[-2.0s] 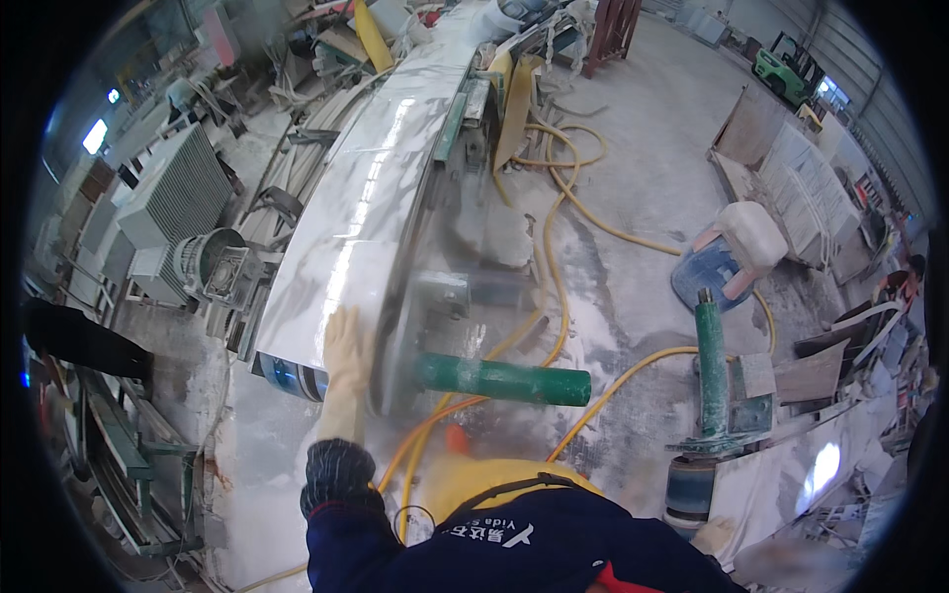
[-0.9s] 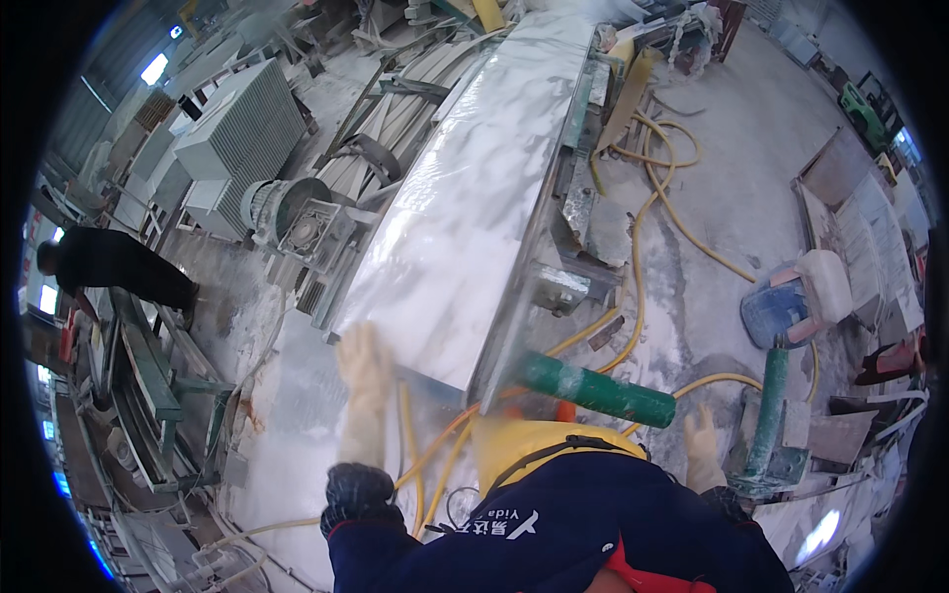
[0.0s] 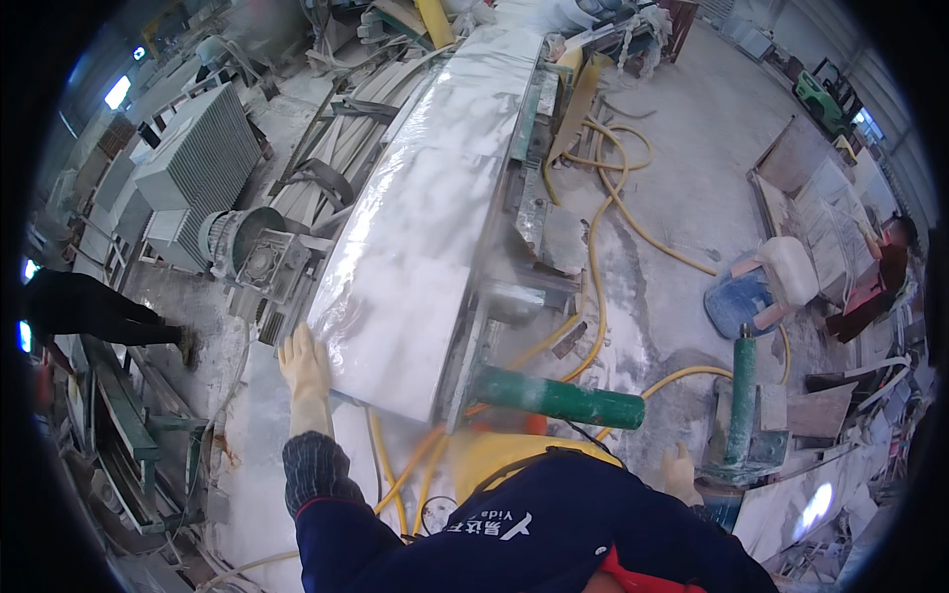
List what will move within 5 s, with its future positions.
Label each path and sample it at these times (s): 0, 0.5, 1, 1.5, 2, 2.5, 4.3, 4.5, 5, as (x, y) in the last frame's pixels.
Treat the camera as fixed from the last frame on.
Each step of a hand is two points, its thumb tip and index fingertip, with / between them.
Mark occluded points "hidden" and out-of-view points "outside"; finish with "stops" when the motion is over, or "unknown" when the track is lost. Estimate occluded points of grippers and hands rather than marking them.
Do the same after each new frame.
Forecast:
white marble tile with brown veins: (393, 334) (381, 343) (373, 328) (366, 333) (363, 340) (463, 438) (724, 544) stops
left hand: (318, 346)/(300, 325) (329, 367)/(305, 373) (350, 365)/(327, 377) (353, 369)/(330, 379) (363, 390)/(373, 381) (367, 359)/(376, 341) (710, 479)/(696, 477) stops
right hand: (666, 450)/(678, 441) (643, 367)/(650, 352) (607, 369)/(611, 349) (507, 303)/(512, 276) (434, 308)/(440, 293) (503, 445)/(497, 421) (654, 580)/(648, 576) stops

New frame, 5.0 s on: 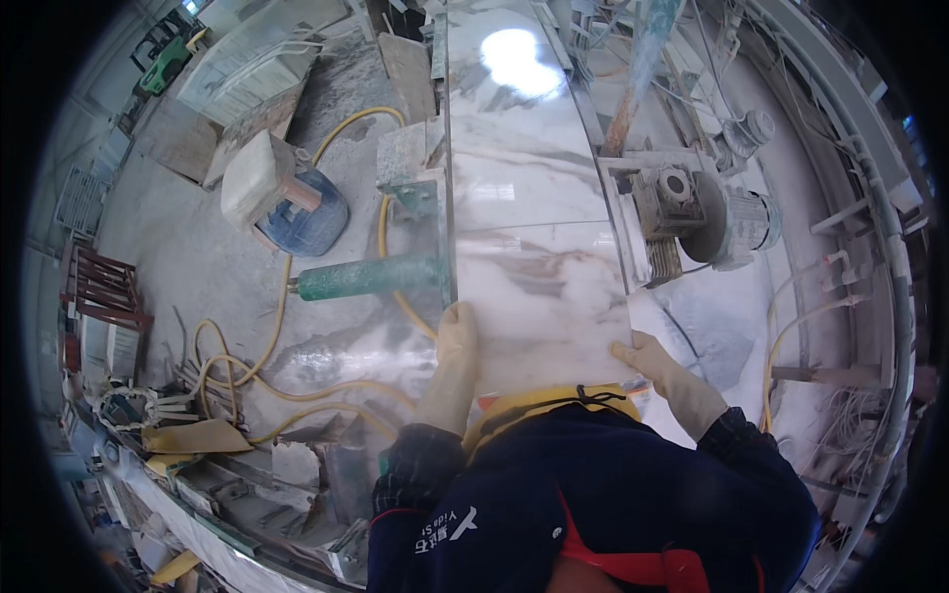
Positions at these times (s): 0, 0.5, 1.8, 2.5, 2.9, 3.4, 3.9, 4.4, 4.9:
white marble tile with brown veins: (540, 304) (541, 299) (530, 264) (529, 255) (525, 251) (530, 239) (531, 233) (532, 225) (529, 232)
left hand: (464, 305)/(466, 307) (468, 298)/(466, 295) (452, 352)/(456, 349) (448, 351)/(452, 353) (450, 343)/(461, 352) (453, 338)/(467, 354) (458, 330)/(471, 354) (465, 322)/(475, 350) (446, 358)/(470, 361)
right hand: (610, 346)/(605, 343) (617, 311)/(622, 300) (512, 228)/(518, 193) (511, 223)/(517, 189) unknown

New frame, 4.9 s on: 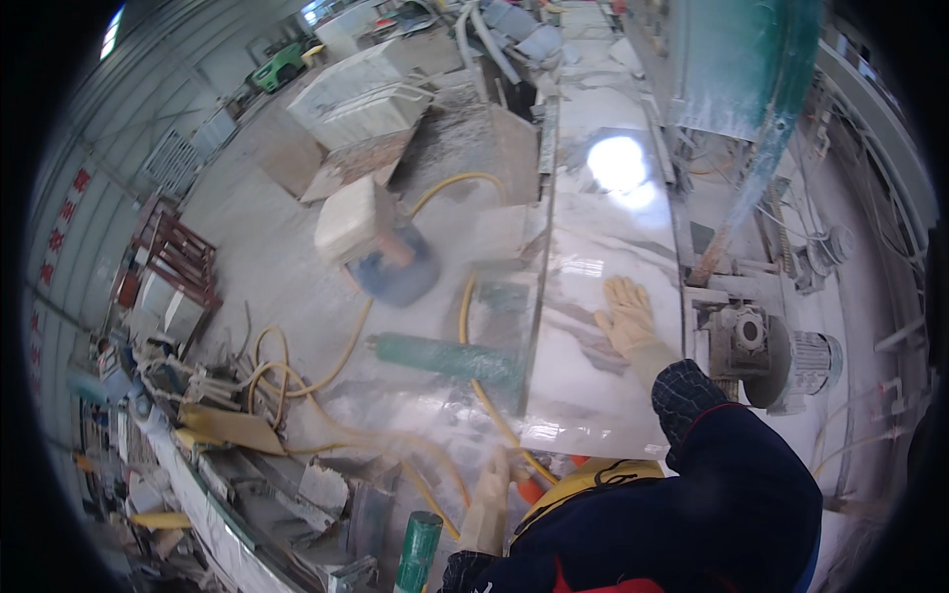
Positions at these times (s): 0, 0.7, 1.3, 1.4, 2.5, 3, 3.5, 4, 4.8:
white marble tile with brown veins: (605, 353) (606, 354) (605, 351) (606, 352) (602, 349) (610, 343) (610, 319) stops
left hand: (500, 449)/(521, 455) (477, 581)/(489, 577) (456, 559)/(469, 556) (456, 559)/(469, 556) (465, 556)/(478, 552) (468, 583)/(477, 587) outside outside outside
right hand: (600, 314)/(610, 283) (608, 300)/(613, 269) (607, 294)/(614, 265) (607, 294)/(614, 265) (605, 287)/(612, 259) (610, 273)/(614, 249) (547, 347)/(539, 327) (517, 436)/(517, 416) outside

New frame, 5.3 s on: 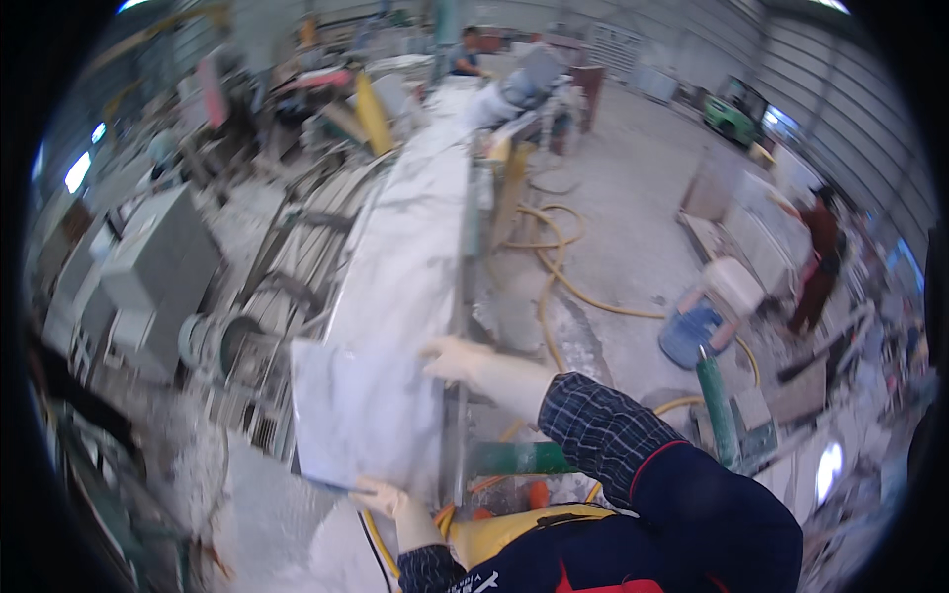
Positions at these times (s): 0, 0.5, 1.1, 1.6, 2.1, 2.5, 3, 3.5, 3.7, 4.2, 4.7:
white marble tile with grey clouding: (368, 415) (358, 466) (703, 447) (754, 514) (730, 537) (726, 537) (730, 536) (734, 531) (741, 530) (741, 524) (743, 521)
left hand: (366, 480)/(355, 485) (381, 461)/(367, 459) (618, 422)/(609, 418) (720, 463)/(710, 464) (711, 488)/(701, 491) (709, 487)/(698, 492) (715, 489)/(706, 492) (721, 487)/(712, 489) (727, 488)/(718, 487) (704, 490)/(691, 484) (707, 489)/(690, 486)
right hand: (420, 374)/(416, 357) (435, 485)/(418, 465) (713, 498)/(702, 493) (725, 573)/(710, 581) outside (689, 592)/(681, 592) (699, 590)/(688, 592) (717, 584)/(718, 587) (737, 557)/(750, 555) (748, 511)/(762, 508) (747, 509)/(761, 506)

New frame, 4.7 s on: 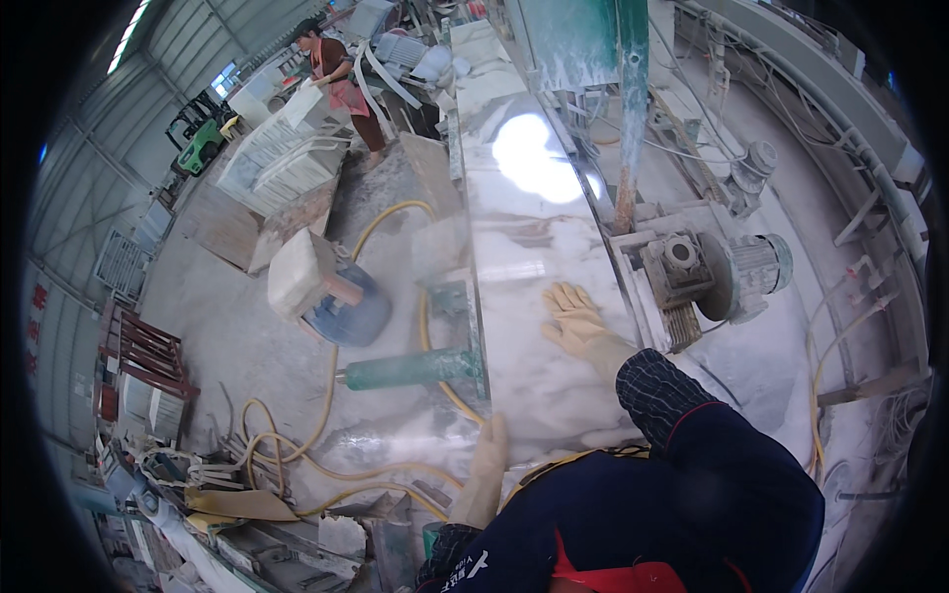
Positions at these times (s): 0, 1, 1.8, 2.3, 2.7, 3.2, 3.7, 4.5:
white marble tile with grey clouding: (556, 362) (554, 344) (551, 324) (546, 319) (536, 315) (537, 320) (537, 325) hidden
left hand: (499, 416)/(497, 416) (497, 410)/(497, 410) (490, 431)/(503, 438) (498, 428)/(506, 436) (497, 424)/(509, 428) (482, 497)/(490, 494) (483, 548)/(490, 547) (476, 551)/(482, 547)
right hand: (545, 327)/(548, 293) (545, 321)/(547, 287) (543, 314)/(546, 281) (541, 308)/(544, 272) (543, 304)/(545, 267) unknown

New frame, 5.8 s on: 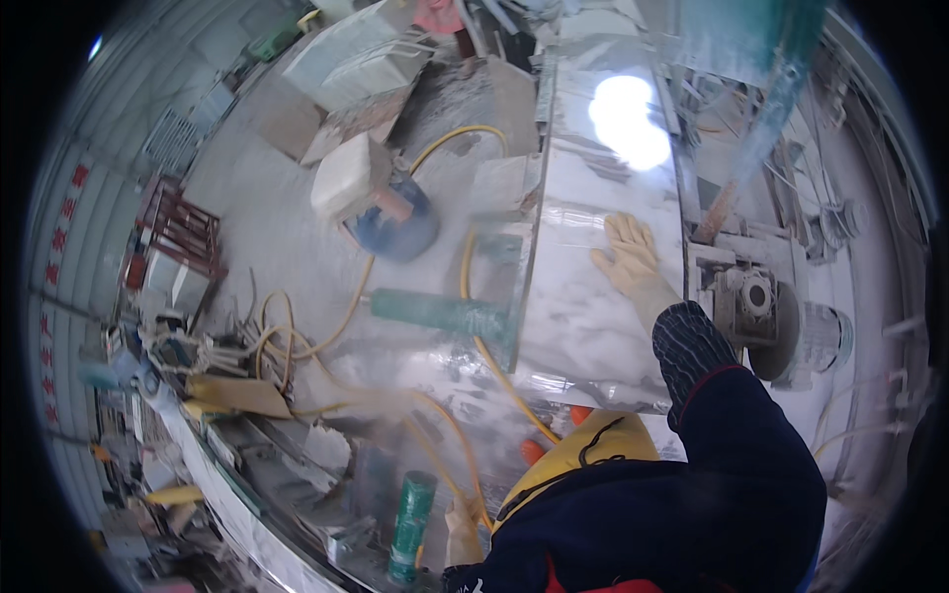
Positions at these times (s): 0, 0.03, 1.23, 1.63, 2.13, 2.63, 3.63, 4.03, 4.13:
white marble tile with grey clouding: (601, 298) (600, 301) (498, 454) (498, 454) (498, 454) hidden hidden hidden hidden
left hand: (458, 493)/(468, 494) (458, 493)/(468, 495) outside outside outside outside outside outside outside
right hand: (600, 252)/(614, 219) (601, 252)/(614, 219) (496, 374)/(490, 352) (579, 375)/(584, 365) (425, 407)/(426, 396) (465, 386)/(469, 375) (324, 573)/(317, 557) (328, 591)/(322, 583) outside

